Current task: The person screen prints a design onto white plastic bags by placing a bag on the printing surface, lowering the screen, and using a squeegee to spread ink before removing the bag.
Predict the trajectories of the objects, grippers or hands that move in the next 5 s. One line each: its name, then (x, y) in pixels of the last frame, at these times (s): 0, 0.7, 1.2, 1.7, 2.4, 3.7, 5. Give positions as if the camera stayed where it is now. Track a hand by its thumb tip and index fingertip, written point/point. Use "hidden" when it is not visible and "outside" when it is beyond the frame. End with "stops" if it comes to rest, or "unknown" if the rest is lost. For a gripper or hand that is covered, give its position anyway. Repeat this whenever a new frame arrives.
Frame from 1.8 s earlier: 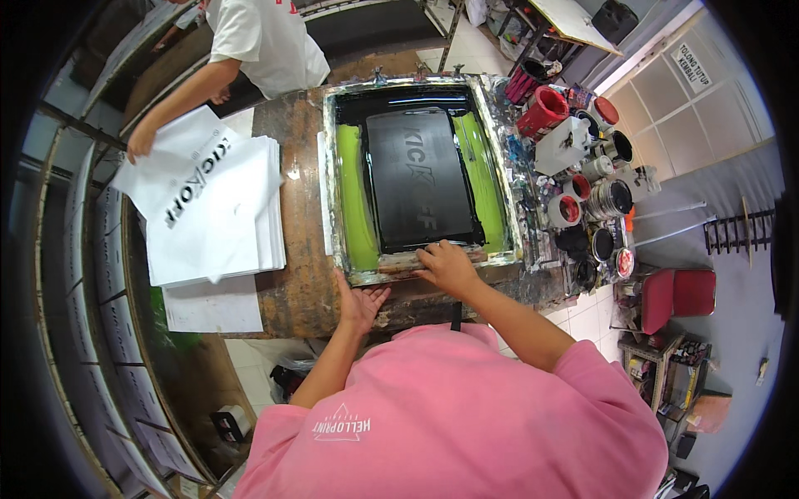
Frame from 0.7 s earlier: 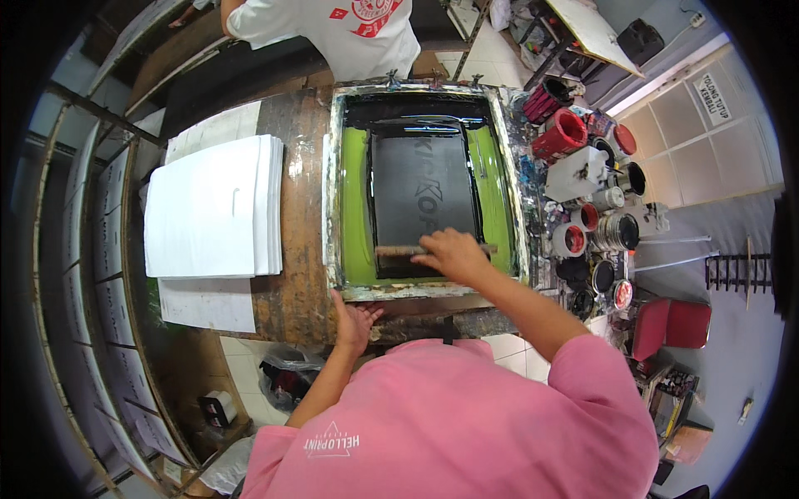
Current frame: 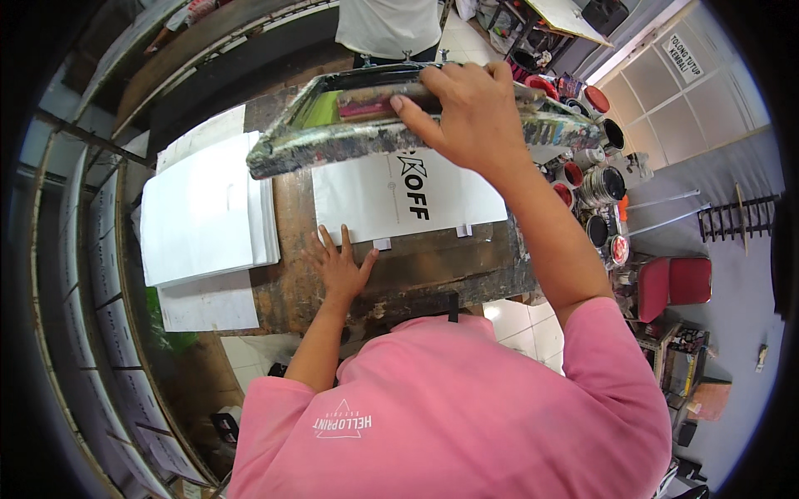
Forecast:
screen printing frame with green mesh: (422, 115) (405, 65) (389, 86) (392, 131) (408, 175) (413, 167) (398, 68)
wooden squeegee: (418, 97) (413, 26) (422, 53) (421, 134) (398, 107) (433, 236) (415, 37)
white plastic bag: (407, 190) (410, 148) (284, 209) (223, 224) (223, 224) (223, 224) hidden
white plastic bag: hidden (407, 195) (407, 195) (407, 195) hidden hidden (387, 179)
left hand: (375, 251)/(341, 225) (358, 188)/(343, 168) (212, 249)/(192, 232) (303, 229)/(307, 195) (318, 275)/(345, 292) (312, 266)/(350, 261) (307, 214)/(288, 191)
right hand: (400, 107)/(431, 90) (380, 27)/(423, 25) (392, 60)/(434, 54) (417, 147)/(426, 98) (391, 114)/(383, 106) (417, 254)/(424, 234) (390, 39)/(430, 35)

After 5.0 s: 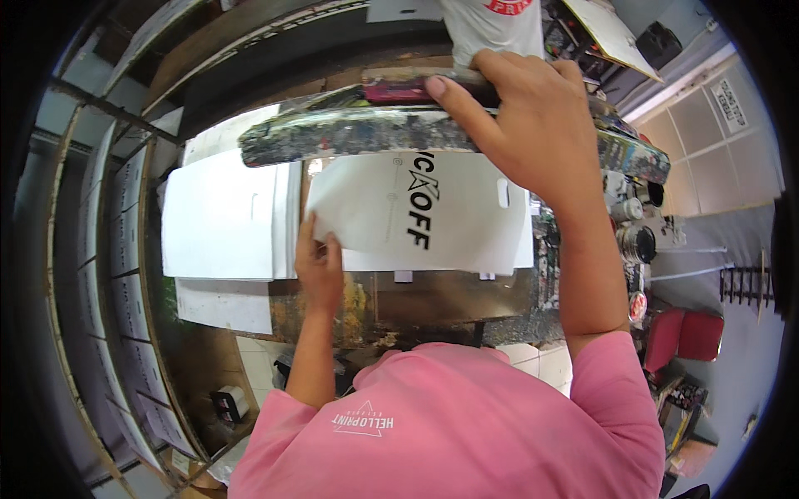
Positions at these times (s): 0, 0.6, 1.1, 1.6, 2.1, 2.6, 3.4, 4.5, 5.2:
screen printing frame with green mesh: (443, 127) (435, 151) (430, 197) (440, 197) (439, 200) (442, 195) (461, 168) (438, 153) (442, 197)
wooden squeegee: (468, 90) (475, 136) (457, 221) (450, 282) (438, 165) (453, 245) (471, 146) (478, 133) (458, 250)
white plastic bag: (418, 210) (260, 216) (243, 221) (243, 221) (243, 221) (243, 221) (243, 221) hidden hidden
white plastic bag: hidden (402, 247) (402, 247) (402, 247) (402, 247) (402, 247) (402, 247) (253, 208) (251, 216)
left hand: (331, 240)/(314, 215) (189, 243)/(168, 223) (304, 289)/(345, 246) (340, 283)/(372, 292) (339, 295)/(370, 303) (340, 296)/(369, 294) (404, 283)/(369, 250) (190, 241)/(167, 215) (328, 295)/(365, 283)
right hand: (438, 93)/(486, 86) (449, 141)/(491, 133) (444, 237)/(466, 186) (437, 298)/(437, 274) (426, 176)/(429, 158) (434, 255)/(448, 243) (447, 148)/(484, 130) (451, 137)/(496, 130) (461, 262)/(453, 242)

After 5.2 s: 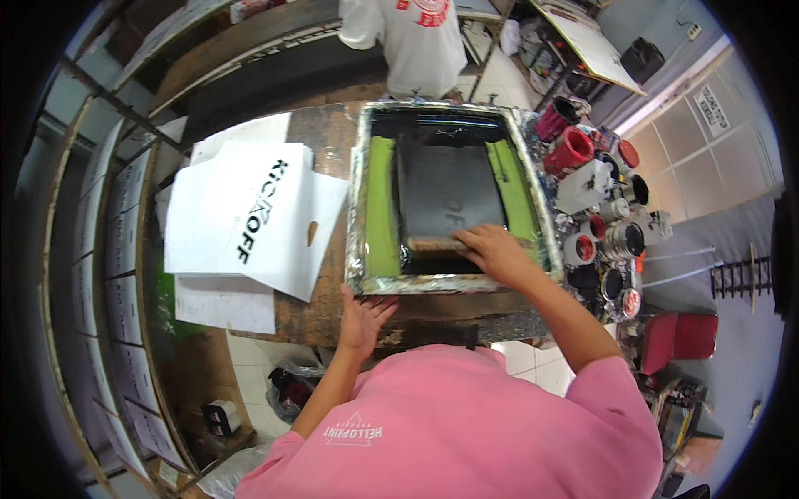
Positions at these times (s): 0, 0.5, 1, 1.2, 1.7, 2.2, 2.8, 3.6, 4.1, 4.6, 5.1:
screen printing frame with green mesh: (447, 197) (441, 206) (439, 205) (442, 205) (453, 203) (469, 170) (467, 109) (446, 133) (446, 202) stops
wooden squeegee: (462, 245) (439, 139) (445, 220) (449, 271) (459, 277) (476, 157) (479, 82) (479, 114) (451, 283) (442, 206) (447, 197)
white plastic bag: (439, 228) (439, 228) (439, 228) (439, 228) (439, 228) (439, 228) (445, 205) (258, 231) (251, 224) stops
left hand: (339, 286)/(372, 280) (351, 294)/(376, 304) (347, 297)/(364, 311) (349, 291)/(368, 302) (342, 286)/(373, 287) (410, 283)/(377, 250) (376, 236)/(362, 216) (249, 207)/(220, 192) (350, 284)/(388, 289) (351, 291)/(380, 307) (353, 294)/(386, 300)
right hand: (465, 257)/(457, 238) (430, 143)/(428, 135) (432, 235)/(433, 212) (435, 287)/(435, 262) (442, 291)/(450, 275) (458, 164)/(484, 153) (452, 79)/(490, 77) (466, 115)/(490, 87) (439, 297)/(440, 277) (429, 220)/(430, 199) (430, 203)/(441, 196)

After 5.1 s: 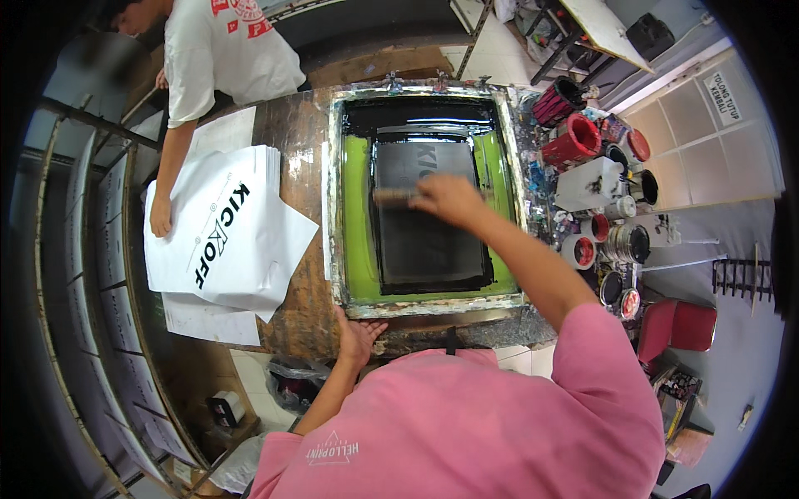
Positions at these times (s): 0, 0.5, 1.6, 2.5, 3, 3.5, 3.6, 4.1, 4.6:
screen printing frame with green mesh: (427, 200) (436, 212) (413, 122) (450, 168) (447, 175) (438, 204) (434, 200) (425, 202) (427, 199)
wooden squeegee: (431, 196) (451, 246) (450, 67) (473, 125) (468, 132) (440, 251) (448, 247) (423, 132) (435, 248)
white plastic bag: (374, 266) (374, 266) (357, 224) (216, 234) stops
left hand: (333, 305)/(370, 304) (310, 318)/(347, 274) (258, 265)/(236, 237) (396, 276)/(372, 225) (463, 321)/(455, 265) (266, 321)/(331, 269) (303, 317)/(349, 295) (327, 305)/(362, 312) (330, 301)/(364, 304)
right hand: (412, 204)/(424, 193) (429, 258)/(449, 228) (416, 72)/(475, 58) (438, 134)/(486, 101) (424, 125)/(484, 125) (450, 263)/(440, 229) (445, 256)/(433, 232) (411, 140)/(408, 127) (420, 265)/(420, 241)

